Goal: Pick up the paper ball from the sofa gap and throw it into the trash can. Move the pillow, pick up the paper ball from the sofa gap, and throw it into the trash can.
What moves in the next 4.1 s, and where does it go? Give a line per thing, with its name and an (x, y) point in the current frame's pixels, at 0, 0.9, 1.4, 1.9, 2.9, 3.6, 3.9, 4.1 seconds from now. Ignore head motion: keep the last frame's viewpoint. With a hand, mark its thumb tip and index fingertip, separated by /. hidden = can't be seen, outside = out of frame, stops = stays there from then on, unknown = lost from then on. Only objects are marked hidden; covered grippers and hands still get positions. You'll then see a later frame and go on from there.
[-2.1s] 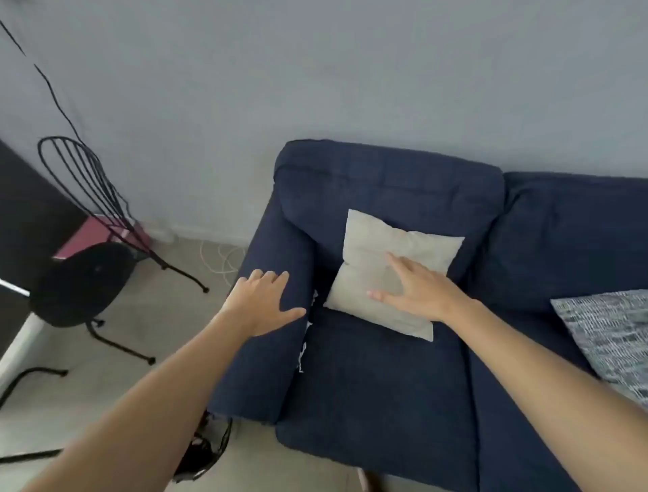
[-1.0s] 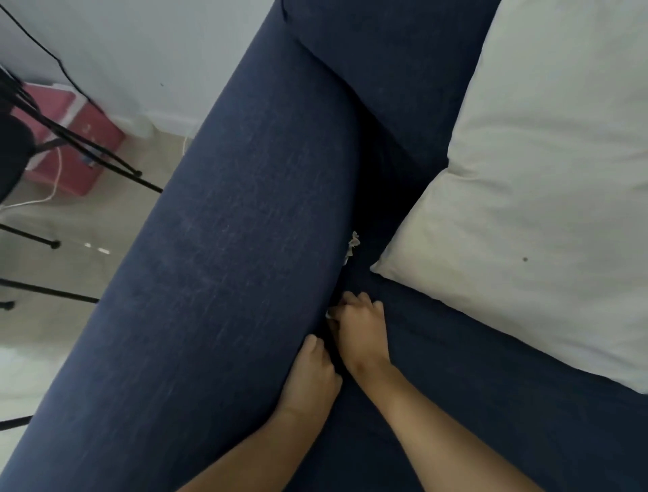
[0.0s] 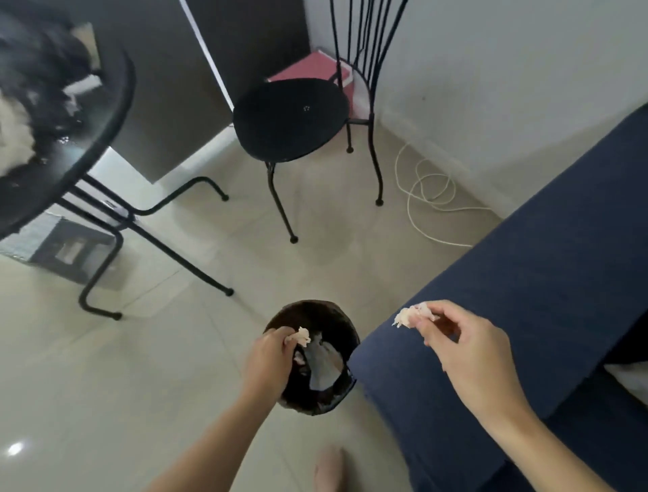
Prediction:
crumpled white paper ball: (591, 335) (591, 335) (591, 335) (610, 339) outside (296, 309) (291, 352) hidden
left hand: (293, 337)/(295, 330) (289, 328)/(269, 301) (629, 345)/(617, 297) (615, 350)/(647, 320) outside (292, 309)/(296, 298) (280, 340)/(275, 311) (291, 317)/(275, 284)
right hand: (412, 319)/(409, 317) (386, 313)/(386, 276) outside outside outside (341, 306)/(372, 231) (317, 313)/(344, 242) (339, 312)/(368, 243)

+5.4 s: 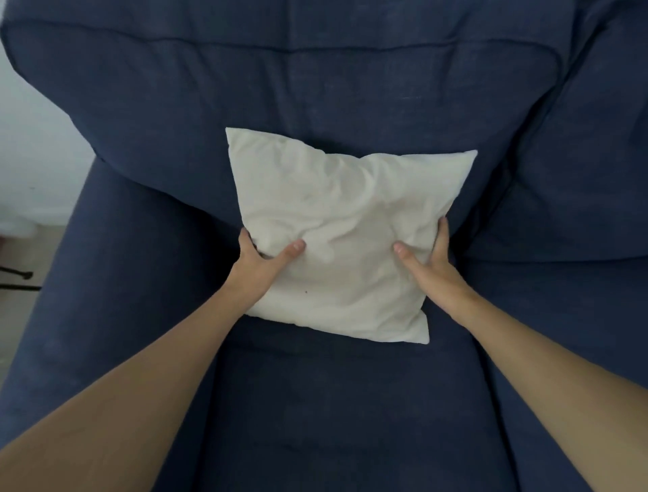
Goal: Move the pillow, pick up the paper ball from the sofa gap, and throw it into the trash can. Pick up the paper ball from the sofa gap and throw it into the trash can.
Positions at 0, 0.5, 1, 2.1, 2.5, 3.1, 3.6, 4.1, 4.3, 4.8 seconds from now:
white square pillow: (342, 238) (357, 406) (350, 390) stops
tiny white paper scrap: hidden (274, 250) (274, 250) (245, 272) outside hidden hidden hidden hidden hidden
tiny white paper scrap: hidden (326, 248) (326, 248) (293, 264) outside outside outside hidden hidden hidden
left hand: (304, 242)/(257, 225) (308, 380)/(278, 385) (274, 332)/(243, 322) (257, 270)/(260, 269) outside outside outside outside (122, 367)/(66, 312) (312, 314)/(269, 268)
right hand: (392, 243)/(440, 214) (429, 378)/(435, 358) (399, 319)/(417, 303) (301, 265)/(291, 265) (18, 404)/(11, 399) outside outside (47, 425)/(64, 342) (211, 337)/(235, 271) (366, 269)/(397, 265)

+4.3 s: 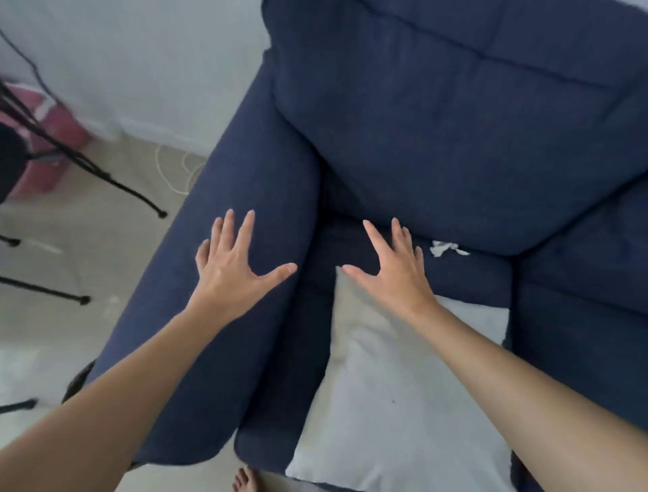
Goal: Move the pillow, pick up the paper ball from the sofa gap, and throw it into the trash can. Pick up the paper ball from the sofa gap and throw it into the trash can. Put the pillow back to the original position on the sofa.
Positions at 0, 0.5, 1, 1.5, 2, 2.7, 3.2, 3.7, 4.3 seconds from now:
white square pillow: (410, 396) (410, 396) (410, 396) (410, 396) (410, 396) (410, 396) (410, 396) (401, 395) (451, 203)
twisted white tissue wad: (446, 248) (446, 248) (442, 245) (373, 243) (15, 373) hidden hidden hidden hidden
left hand: (291, 262)/(247, 209) (417, 273)/(380, 228) (405, 294)/(373, 247) (268, 281)/(233, 224) outside outside (239, 334)/(198, 278) (406, 344)/(345, 315) (435, 210)/(380, 162)
right hand: (344, 264)/(368, 220) (446, 256)/(468, 261) (439, 241)/(434, 249) (368, 242)/(363, 247) (5, 381)/(17, 382) outside (288, 299)/(308, 246) (476, 354)/(501, 358) (518, 227)/(549, 205)

